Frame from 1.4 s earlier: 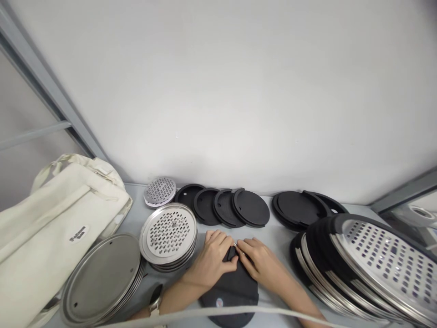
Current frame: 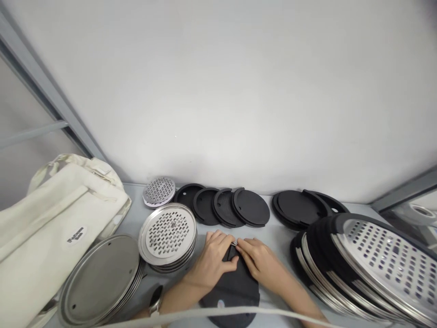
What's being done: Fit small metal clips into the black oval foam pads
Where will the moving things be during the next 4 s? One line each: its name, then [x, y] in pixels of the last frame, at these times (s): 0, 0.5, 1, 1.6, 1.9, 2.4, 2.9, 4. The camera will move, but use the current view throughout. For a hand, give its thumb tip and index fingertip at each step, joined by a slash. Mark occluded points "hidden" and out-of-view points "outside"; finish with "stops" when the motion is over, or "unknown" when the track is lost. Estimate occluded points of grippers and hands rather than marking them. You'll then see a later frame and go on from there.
left hand: [232, 254]/[234, 250] [233, 254]/[234, 250] [234, 255]/[235, 250] [235, 258]/[234, 251] [232, 248]/[234, 251] [228, 245]/[233, 247] stops

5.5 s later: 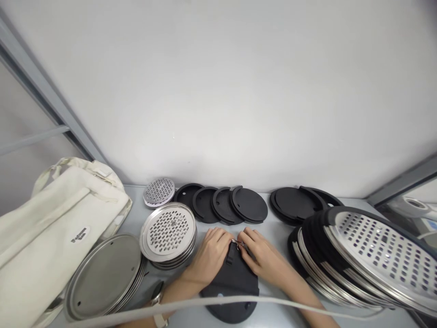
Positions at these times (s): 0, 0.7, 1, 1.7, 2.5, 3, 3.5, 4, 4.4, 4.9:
black oval pad with white sticker: [230, 281] [230, 281] [230, 280] [230, 281] [230, 281] [231, 280] [230, 281] [231, 279] [233, 274] [236, 291]
left hand: [229, 242]/[234, 245] [229, 242]/[233, 246] [229, 242]/[232, 246] [230, 243]/[235, 245] [227, 240]/[234, 237] [229, 241]/[234, 245] [228, 241]/[233, 241] [233, 256]/[230, 256] [231, 249]/[228, 251] [227, 243]/[227, 247]
right hand: [243, 246]/[240, 249] [244, 246]/[242, 250] [244, 247]/[241, 251] [242, 243]/[243, 250] [241, 244]/[241, 250] [240, 244]/[241, 249] [240, 242]/[240, 246] [241, 239]/[241, 244] [241, 236]/[241, 241] [238, 240]/[236, 244]

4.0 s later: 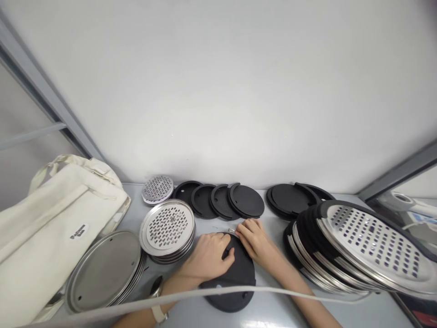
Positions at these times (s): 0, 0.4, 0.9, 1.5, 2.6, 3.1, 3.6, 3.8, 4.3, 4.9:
black oval pad with white sticker: [229, 272] [231, 267] [233, 283] [234, 280] [234, 276] [234, 275] [234, 275] [234, 274] [234, 277] [235, 279]
small metal clip: [232, 231] [233, 228] [229, 234] [229, 240] [231, 236] stops
left hand: [231, 250]/[227, 250] [228, 243]/[225, 245] [225, 237]/[225, 242] [226, 244]/[228, 244] stops
right hand: [239, 233]/[238, 238] [239, 230]/[238, 236] [235, 234]/[234, 238] [234, 240]/[234, 242] [235, 231]/[235, 238] [235, 232]/[231, 233] [235, 234]/[229, 230] [235, 234]/[229, 229] [236, 234]/[229, 230] [232, 233]/[231, 234]

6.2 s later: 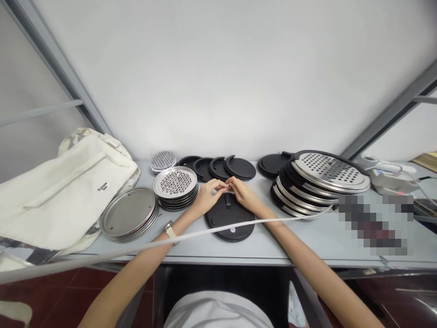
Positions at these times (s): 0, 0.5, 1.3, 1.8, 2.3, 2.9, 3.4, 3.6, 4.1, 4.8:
right hand: [231, 185]/[227, 187] [229, 186]/[228, 190] [229, 189]/[231, 193] [229, 186]/[234, 194] [229, 187]/[237, 196] [231, 186]/[235, 193] [228, 185]/[229, 193] stops

